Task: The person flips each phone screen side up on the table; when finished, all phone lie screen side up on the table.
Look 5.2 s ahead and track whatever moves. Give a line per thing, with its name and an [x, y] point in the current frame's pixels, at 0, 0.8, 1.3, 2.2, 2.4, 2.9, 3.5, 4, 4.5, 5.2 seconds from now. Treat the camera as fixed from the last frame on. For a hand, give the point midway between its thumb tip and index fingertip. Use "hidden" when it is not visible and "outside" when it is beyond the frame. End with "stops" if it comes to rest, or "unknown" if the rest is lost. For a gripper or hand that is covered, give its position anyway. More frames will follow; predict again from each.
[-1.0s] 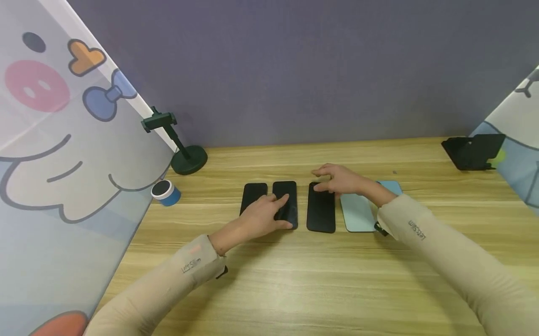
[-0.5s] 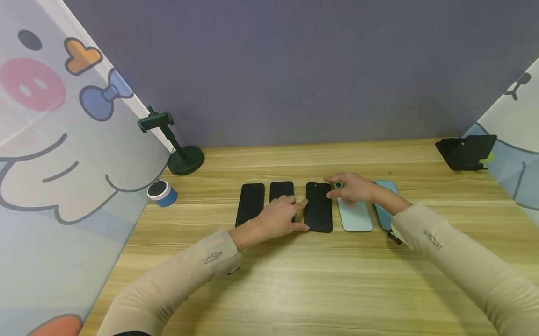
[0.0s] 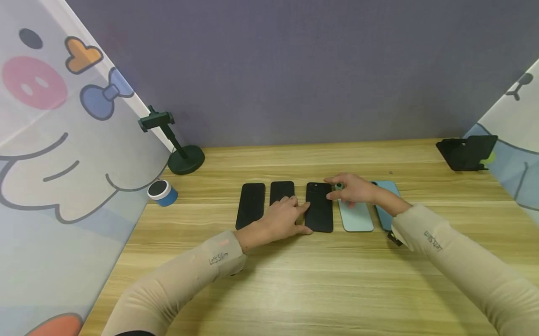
left hand: [312, 220] [313, 220] [313, 219] [312, 220] [311, 220] [311, 220] [311, 220] [326, 218] [333, 219] [330, 215]

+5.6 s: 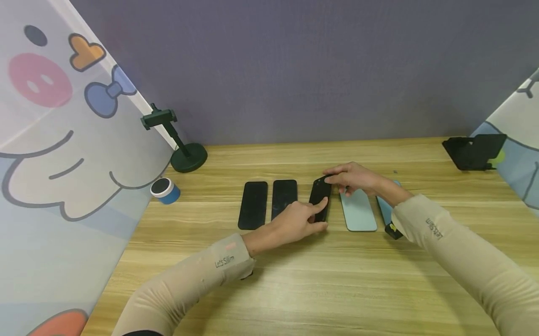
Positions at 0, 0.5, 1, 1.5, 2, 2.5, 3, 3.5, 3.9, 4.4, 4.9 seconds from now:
black smartphone: [320, 199] [321, 197] [319, 197] [315, 196] [315, 192] [316, 185] [318, 191] [317, 193] [316, 197] stops
left hand: [330, 213] [327, 210] [316, 204] [305, 199] [304, 195] [307, 193] [311, 198] [309, 203] [309, 206] [309, 210] [311, 211]

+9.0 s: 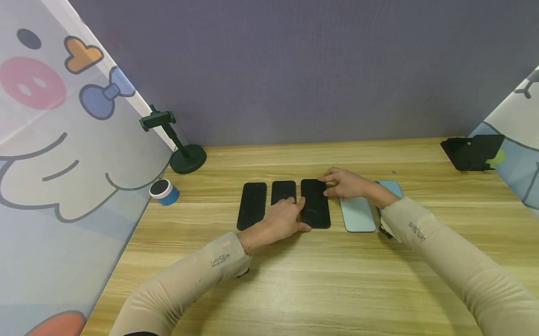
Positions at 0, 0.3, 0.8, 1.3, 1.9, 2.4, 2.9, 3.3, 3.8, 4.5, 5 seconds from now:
left hand: [309, 216] [309, 216] [310, 215] [334, 210] [350, 219] stops
right hand: [322, 187] [322, 187] [322, 185] [355, 182] [363, 188] [359, 187] [359, 187] [359, 187] [360, 185] stops

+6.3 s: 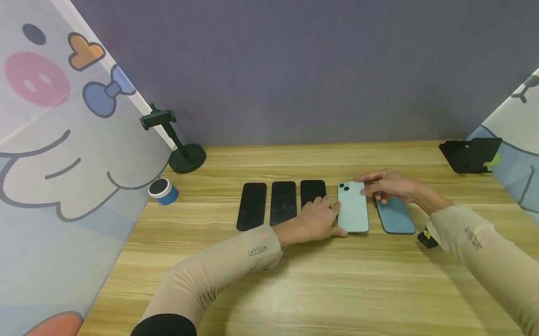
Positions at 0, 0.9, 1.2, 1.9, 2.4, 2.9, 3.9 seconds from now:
mint green smartphone: [353, 206] [352, 204] [352, 204] [352, 202] [352, 199] [352, 194] [346, 185]
left hand: [347, 220] [370, 220] [372, 219] [370, 217] [369, 216] [359, 204] [338, 188]
right hand: [360, 186] [359, 184] [359, 183] [359, 182] [361, 178] [364, 172] [366, 174]

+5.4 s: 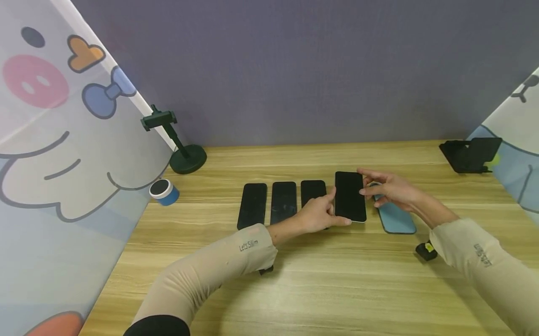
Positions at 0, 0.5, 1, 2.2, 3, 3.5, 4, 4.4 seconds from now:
left hand: [346, 205] [345, 210] [344, 212] stops
right hand: [362, 180] [360, 187] [357, 188] stops

